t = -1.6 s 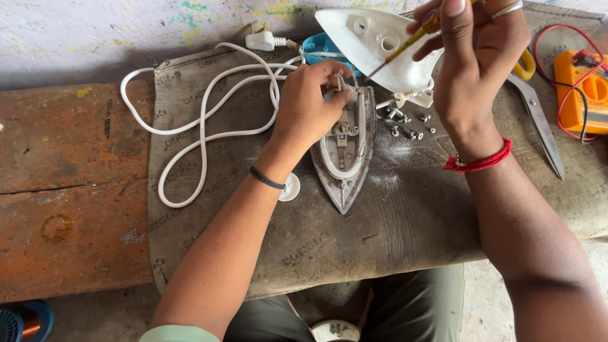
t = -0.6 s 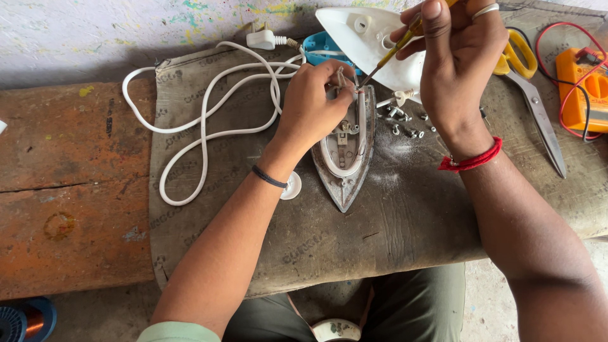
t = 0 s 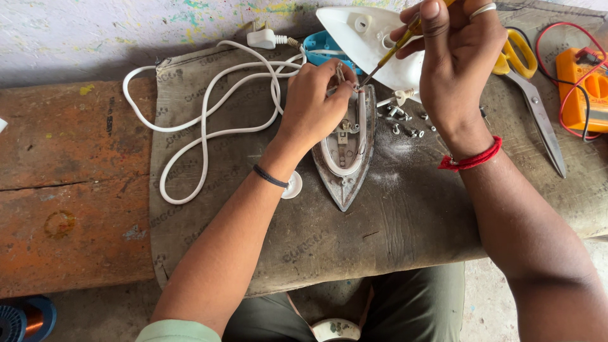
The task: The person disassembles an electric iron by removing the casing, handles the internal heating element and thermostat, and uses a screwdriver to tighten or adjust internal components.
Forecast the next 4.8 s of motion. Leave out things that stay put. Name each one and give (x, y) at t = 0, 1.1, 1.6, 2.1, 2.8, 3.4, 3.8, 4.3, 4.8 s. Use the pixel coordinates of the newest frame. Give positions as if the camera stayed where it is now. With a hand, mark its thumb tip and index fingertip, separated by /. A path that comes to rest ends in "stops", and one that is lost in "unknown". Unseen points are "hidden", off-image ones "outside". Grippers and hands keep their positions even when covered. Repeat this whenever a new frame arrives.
short sleeved wire leads: (340, 73) (341, 72) (350, 80) (344, 89) (341, 91) (336, 85) (336, 90) (336, 93) (341, 90)
left hand: (346, 83)/(349, 83) (351, 82)/(344, 67) (343, 83)/(346, 62) (344, 89)/(350, 64) (343, 92)/(339, 57) (346, 84)/(341, 56) (348, 93)/(350, 67) (350, 96)/(351, 63) (350, 98)/(342, 66)
right hand: (434, 9)/(425, 11) outside/(429, 8) (431, 3)/outside (431, 4)/(425, 10) (427, 12)/(420, 12) (427, 20)/(409, 28) (413, 15)/(411, 17) (428, 7)/(412, 10) (418, 9)/(425, 0)

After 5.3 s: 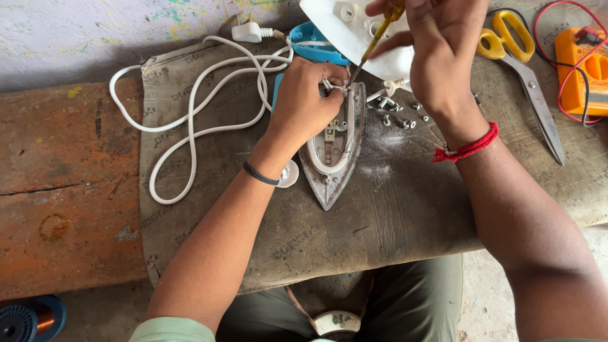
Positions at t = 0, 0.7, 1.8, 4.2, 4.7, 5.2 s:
short sleeved wire leads: (329, 84) (327, 81) (327, 83) (319, 60) (324, 73) (323, 73)
left hand: (338, 87)/(344, 77) (336, 84)/(345, 74) (338, 83)/(347, 72) (328, 56)/(333, 56) (339, 82)/(340, 70) (338, 79)/(339, 72)

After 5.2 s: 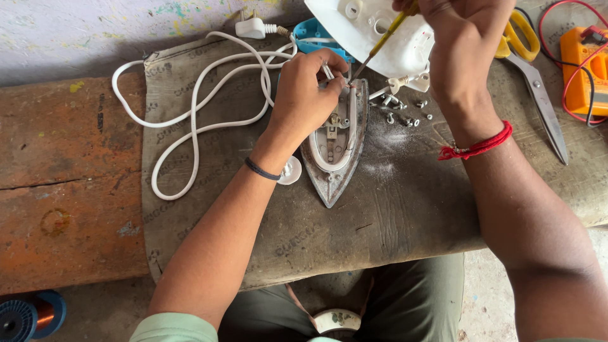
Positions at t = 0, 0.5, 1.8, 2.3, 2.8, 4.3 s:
yellow-handled screwdriver: (399, 18) (438, 28) (360, 73) (359, 70) (362, 66) (370, 58)
white plastic iron casing: (371, 28) (365, 42) (373, 35) stops
short sleeved wire leads: (328, 71) (329, 75) (328, 78) (328, 76) (328, 76) (311, 58)
left hand: (342, 78)/(343, 70) (341, 80)/(343, 73) (339, 83)/(331, 56) (340, 82)/(333, 53) (341, 81)/(333, 56) (329, 72)/(325, 45)
right hand: outside (409, 20)/(428, 10) (350, 78)/(367, 76) (351, 78)/(363, 72) (349, 79)/(365, 69) (344, 82)/(343, 68)

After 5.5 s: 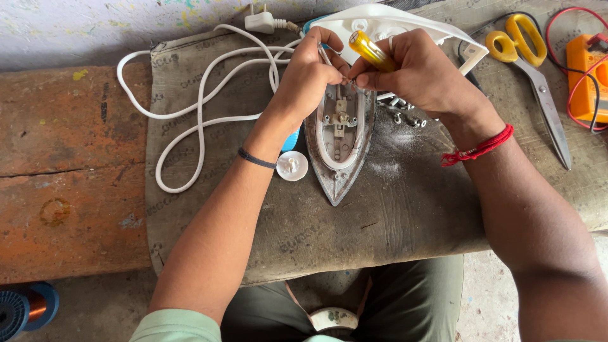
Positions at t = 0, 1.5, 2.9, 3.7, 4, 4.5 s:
yellow-handled screwdriver: (382, 60) (388, 61) (384, 53) (387, 46) stops
short sleeved wire leads: (325, 56) (330, 60) (335, 68) stops
left hand: (337, 74)/(341, 47) (349, 73)/(347, 50) (360, 86)/(355, 80) (358, 71)/(352, 70) stops
right hand: (359, 83)/(353, 74) (364, 81)/(360, 76) (368, 67)/(370, 76) (372, 63)/(372, 69) (369, 64)/(370, 69) (366, 58)/(365, 65)

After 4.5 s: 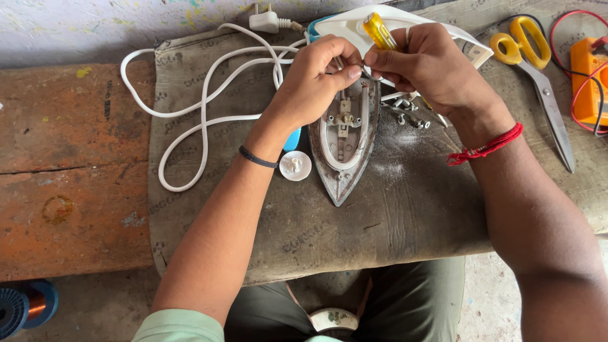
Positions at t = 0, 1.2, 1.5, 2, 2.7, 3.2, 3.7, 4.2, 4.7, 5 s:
yellow-handled screwdriver: (387, 44) (394, 45) (396, 45) (397, 51) (398, 49) (396, 57) (390, 64) (397, 49) (402, 54) (410, 84)
short sleeved wire leads: (339, 63) (331, 58) (330, 55) (333, 58) (330, 59) (328, 60) (323, 62) (321, 61) (325, 57) (332, 65)
left hand: (360, 71)/(356, 70) (355, 59)/(366, 44) (354, 58)/(362, 48) (352, 61)/(359, 56) (355, 62)/(356, 52) (353, 61)/(356, 53) (352, 57)/(357, 53) (356, 51)/(357, 44) (361, 50)/(367, 50) (328, 43)/(334, 28)
right hand: (369, 57)/(368, 65) (364, 60)/(374, 43) (366, 55)/(375, 42) (364, 59)/(377, 49) (365, 61)/(369, 52) (369, 64)/(374, 49) (370, 76)/(370, 64) (366, 57)/(375, 42) (386, 61)/(384, 47) (396, 93)/(400, 81)

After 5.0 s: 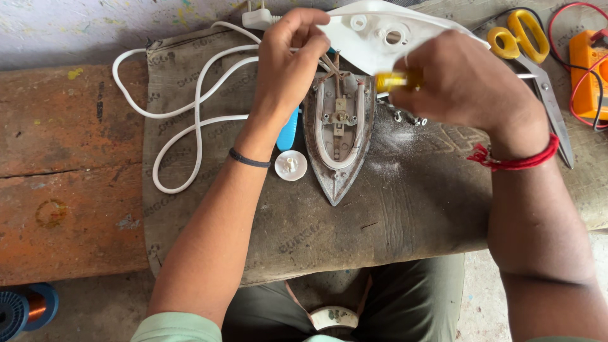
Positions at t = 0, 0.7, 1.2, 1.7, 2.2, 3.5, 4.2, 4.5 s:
yellow-handled screwdriver: (407, 81) (406, 76) (545, 11) (490, 29) (423, 18) outside (337, 5) (331, 5)
white plastic iron casing: (386, 39) (386, 39) (386, 39) (386, 39) (386, 39) (374, 44) (369, 46) (369, 46)
short sleeved wire leads: (327, 63) (336, 66) (328, 48) (333, 58) (320, 42) (302, 55) stops
left hand: (323, 40)/(328, 25) (341, 69)/(350, 51) (331, 57)/(337, 60) (337, 70)/(344, 60) (328, 56)/(319, 59) (310, 70)/(308, 49) (306, 68)/(321, 51) (307, 67)/(324, 53)
right hand: (393, 90)/(396, 77) (382, 99)/(409, 89) outside outside outside/(434, 6) outside outside outside

